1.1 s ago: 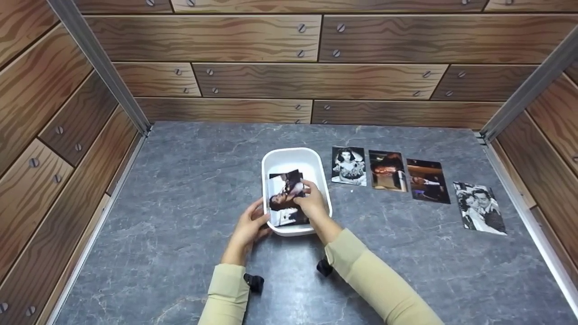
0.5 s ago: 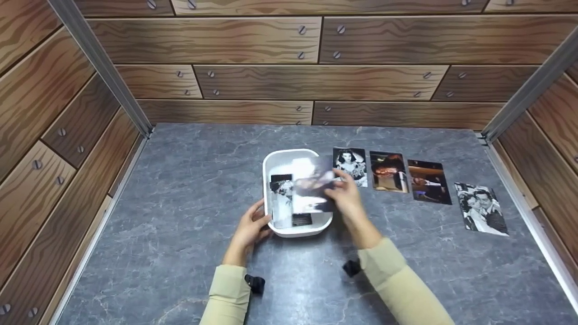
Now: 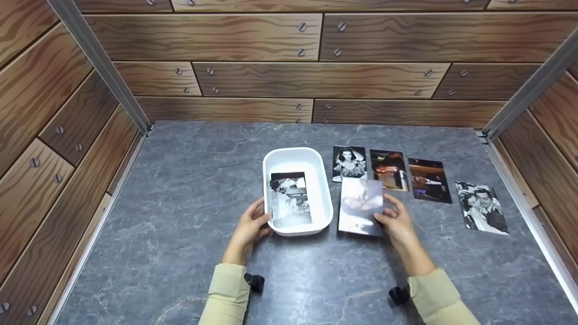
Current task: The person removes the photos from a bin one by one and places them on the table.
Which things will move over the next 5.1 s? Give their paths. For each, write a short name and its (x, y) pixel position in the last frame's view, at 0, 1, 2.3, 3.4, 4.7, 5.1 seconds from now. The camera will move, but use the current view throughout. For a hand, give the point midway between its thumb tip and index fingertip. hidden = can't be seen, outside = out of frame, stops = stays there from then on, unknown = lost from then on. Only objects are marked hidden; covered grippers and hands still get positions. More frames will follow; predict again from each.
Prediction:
color photo of dark-haired woman: (361, 207) (353, 218) stops
black-and-white scene photo: (291, 199) (291, 199) (289, 199) (289, 195) (399, 221) (396, 220)
right hand: (383, 208) (374, 196) (305, 198) (310, 195) (418, 224) (419, 225)

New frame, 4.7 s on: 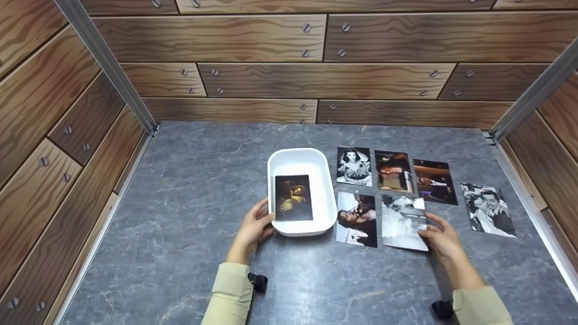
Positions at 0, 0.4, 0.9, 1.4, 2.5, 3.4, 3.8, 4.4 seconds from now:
dark photo with golden figure: (294, 198) (294, 198) (294, 198) (294, 198) (292, 198) (292, 195) (296, 186) (347, 176)
right hand: (422, 225) (424, 227) (415, 202) (346, 177) (308, 195) (313, 194) (318, 188) (371, 181)

